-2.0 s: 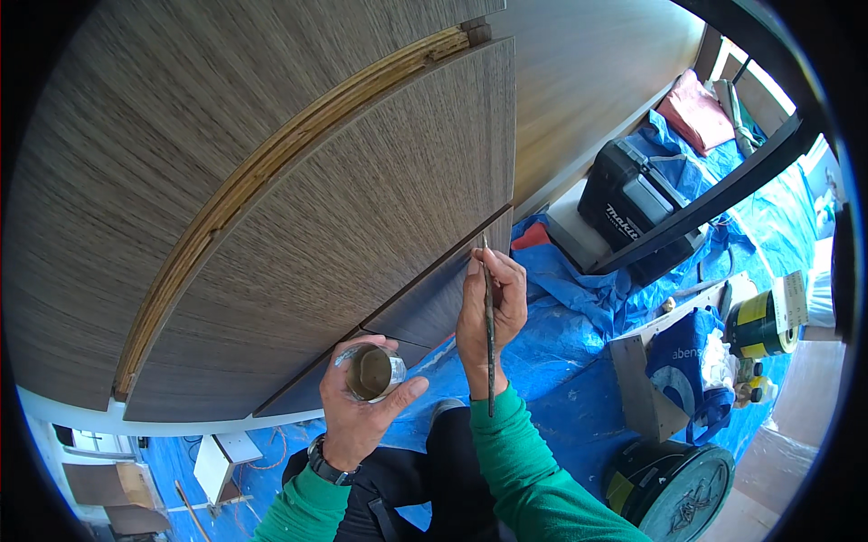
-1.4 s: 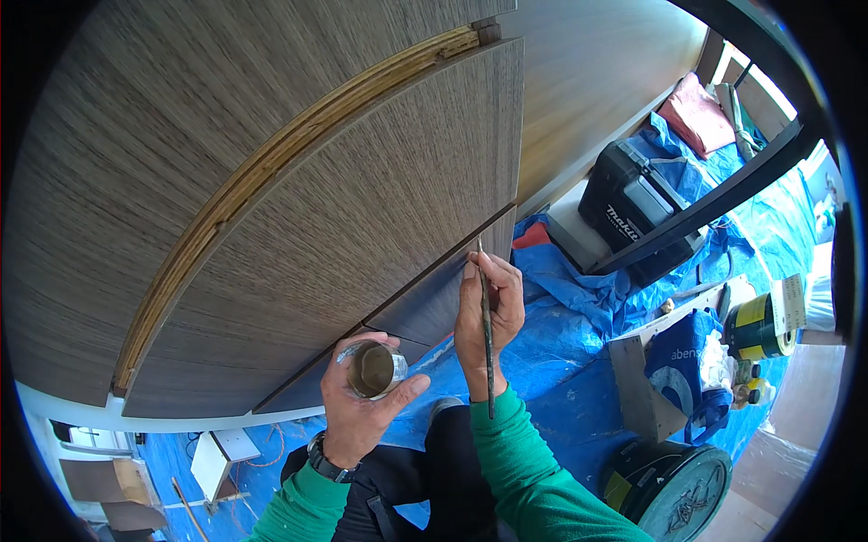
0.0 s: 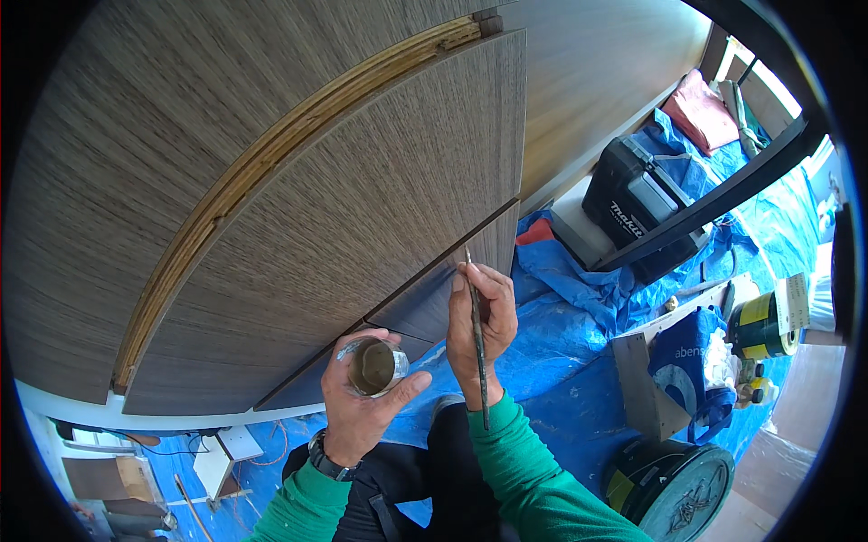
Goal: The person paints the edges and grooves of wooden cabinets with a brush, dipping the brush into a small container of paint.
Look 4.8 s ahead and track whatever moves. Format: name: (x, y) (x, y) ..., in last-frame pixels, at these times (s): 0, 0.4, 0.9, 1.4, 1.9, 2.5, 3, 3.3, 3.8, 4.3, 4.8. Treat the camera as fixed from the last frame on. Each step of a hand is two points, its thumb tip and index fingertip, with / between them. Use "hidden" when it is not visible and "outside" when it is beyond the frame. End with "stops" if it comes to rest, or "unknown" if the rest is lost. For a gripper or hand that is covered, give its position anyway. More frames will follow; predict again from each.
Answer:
thin paintbrush: (479, 339) (477, 334) (475, 340) (478, 340) (479, 346) (532, 295) (505, 274) (508, 262) (556, 338) (632, 467) (635, 517)
small paint container: (376, 366) (376, 366) (377, 365) (377, 366) (376, 365) (373, 364) (373, 366) (372, 366) (377, 367) (459, 407) (506, 456)
left hand: (426, 379)/(386, 334) (426, 379)/(386, 334) (427, 377)/(385, 334) (427, 378)/(387, 334) (427, 378)/(388, 335) (422, 377)/(385, 337) (422, 378)/(386, 339) (419, 378)/(384, 337) (430, 378)/(387, 335) (480, 417)/(444, 372) (485, 455)/(485, 426)
right hand: (458, 283)/(467, 269) (452, 282)/(464, 268) (446, 291)/(456, 276) (447, 293)/(454, 278) (450, 296)/(456, 284) (529, 234)/(545, 215) (501, 223)/(547, 209) (514, 208)/(554, 201) (549, 293)/(551, 268) (582, 456)/(598, 440) (555, 502)/(565, 501)

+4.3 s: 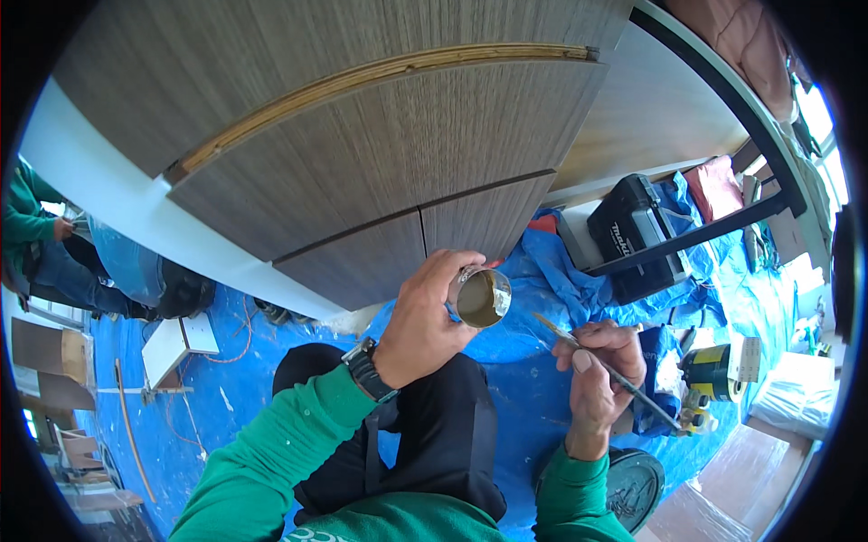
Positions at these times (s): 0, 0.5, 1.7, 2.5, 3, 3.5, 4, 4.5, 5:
thin paintbrush: (610, 371) (614, 413) (610, 418) (494, 281) (493, 274) (485, 273) (482, 270) stops
small paint container: (480, 297) (511, 343) (447, 289) (389, 278) (386, 284) stops
left hand: (490, 315)/(481, 259) (487, 347)/(511, 300) (477, 324)/(445, 266) (404, 310)/(406, 265) (399, 316)/(405, 272) stops
right hand: (573, 353)/(587, 342) (549, 387)/(560, 382) (585, 391)/(597, 370) (492, 225)/(500, 221) (492, 221)/(502, 217) (486, 224)/(496, 215) (483, 221)/(495, 212) (480, 221)/(492, 213) (474, 224)/(486, 215)

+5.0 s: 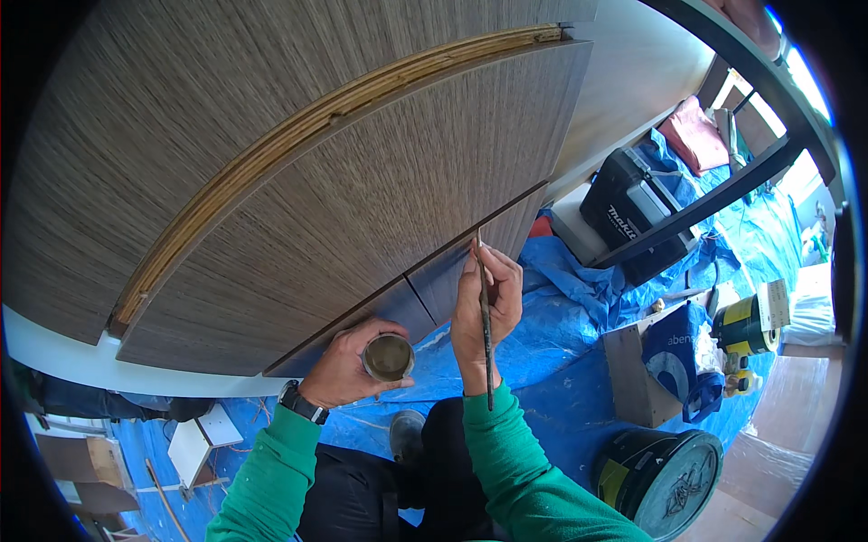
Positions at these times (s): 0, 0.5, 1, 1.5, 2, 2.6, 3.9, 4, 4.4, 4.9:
thin paintbrush: (486, 318) (480, 323) (473, 329) (465, 336) (469, 340) (495, 314) (460, 340) (458, 341) (452, 347) (444, 356)
right hand: (469, 265)/(480, 251) (463, 270)/(473, 257) (453, 278)/(465, 265) (444, 285)/(456, 271) (445, 290)/(456, 275) (483, 259)/(489, 245) (436, 292)/(445, 278) (436, 294)/(442, 281) (429, 302)/(433, 288) (417, 310)/(419, 299)

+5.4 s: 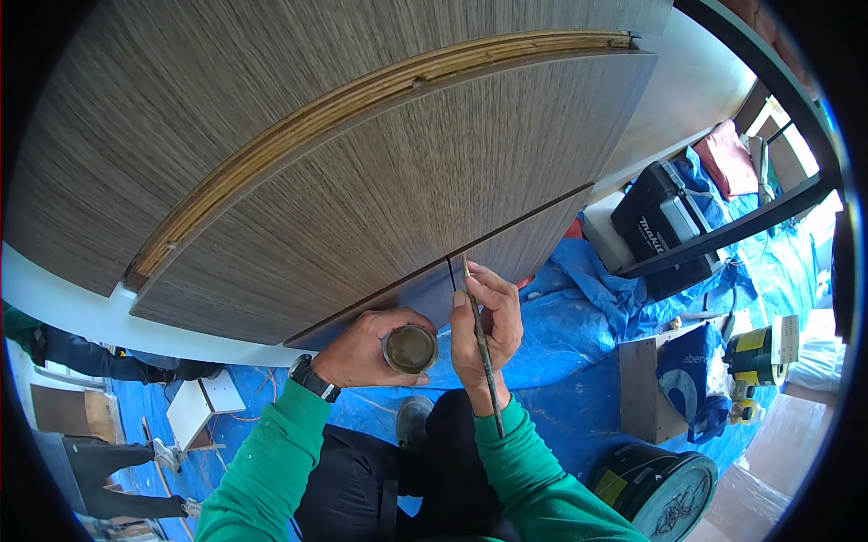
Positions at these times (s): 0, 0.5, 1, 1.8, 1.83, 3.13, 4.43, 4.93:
thin paintbrush: (483, 347) (485, 347) (490, 337) (486, 336) (487, 339) (549, 418) (564, 453) (540, 466)
small paint container: (410, 348) (409, 347) (409, 348) (407, 346) (409, 344) (386, 380) (444, 394) (393, 398)
left hand: (428, 385)/(432, 336) (428, 384)/(431, 336) (428, 384)/(431, 337) (425, 382)/(429, 335) (426, 381)/(430, 334) (412, 411)/(395, 358) (433, 400)/(430, 360) (399, 409)/(372, 370)
right hand: (461, 297)/(467, 284) (461, 298)/(467, 285) (469, 287)/(478, 274) (463, 290)/(471, 275) (461, 293)/(468, 278) (505, 385)/(518, 374) (484, 436)/(488, 429) (476, 452)/(482, 445)

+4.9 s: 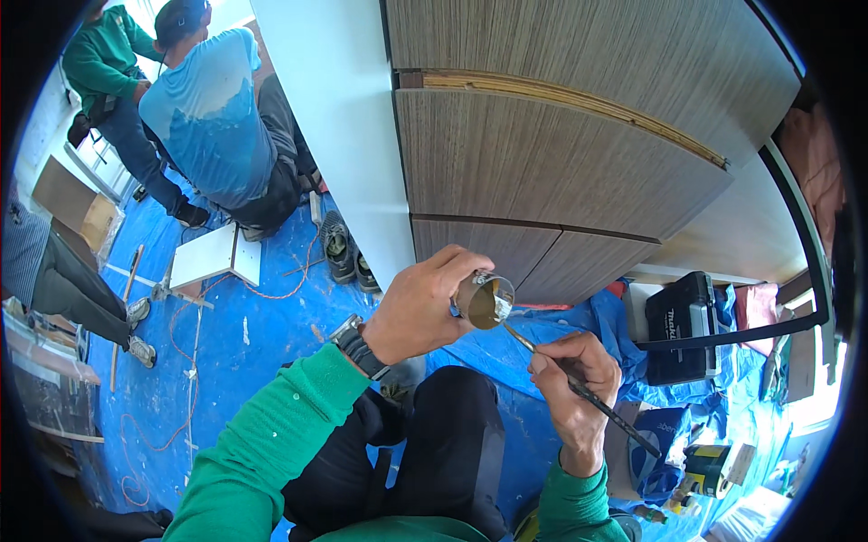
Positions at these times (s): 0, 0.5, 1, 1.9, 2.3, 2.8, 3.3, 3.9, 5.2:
thin paintbrush: (580, 389) (588, 389) (590, 373) (536, 311) (533, 306) (532, 305) (534, 307) (534, 305) (527, 305)
small paint container: (484, 299) (494, 275) (534, 300) (522, 421) (508, 436) stops
left hand: (478, 314)/(487, 267) (505, 305)/(499, 251) (556, 339)/(547, 276) (518, 442)/(554, 385) (503, 443)/(547, 401) (503, 448)/(547, 403) (500, 447)/(545, 403) stops
right hand: (537, 361)/(545, 356) (577, 339)/(578, 333) (593, 326)/(593, 319) (553, 268)/(560, 265) (553, 263)/(557, 260) (552, 262)/(557, 258) (551, 261)/(556, 259) (551, 265)/(556, 261) (543, 262)/(548, 257)

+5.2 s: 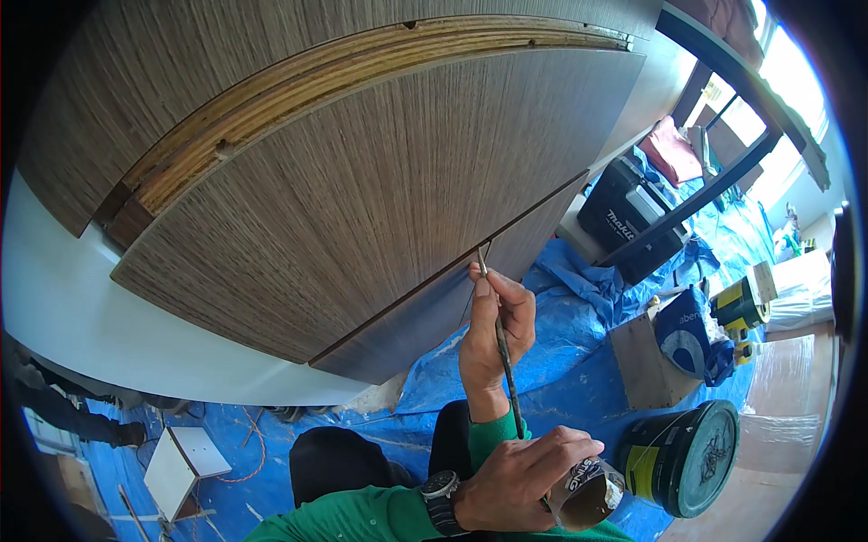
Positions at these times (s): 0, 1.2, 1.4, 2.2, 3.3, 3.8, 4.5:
thin paintbrush: (502, 346) (487, 353) (480, 357) (476, 362) (483, 364) (465, 369) (444, 386)
small paint container: (586, 492) (586, 499) (587, 500) (591, 508) stops
left hand: (581, 498)/(597, 438) (586, 491)/(596, 441) (580, 485)/(594, 441) (597, 516)/(599, 451) stops
right hand: (484, 286)/(487, 278) (463, 296)/(468, 292) (452, 302)/(459, 297) (445, 310)/(450, 305) (450, 310)/(456, 304) (431, 323)/(437, 317) (410, 345)/(415, 338)

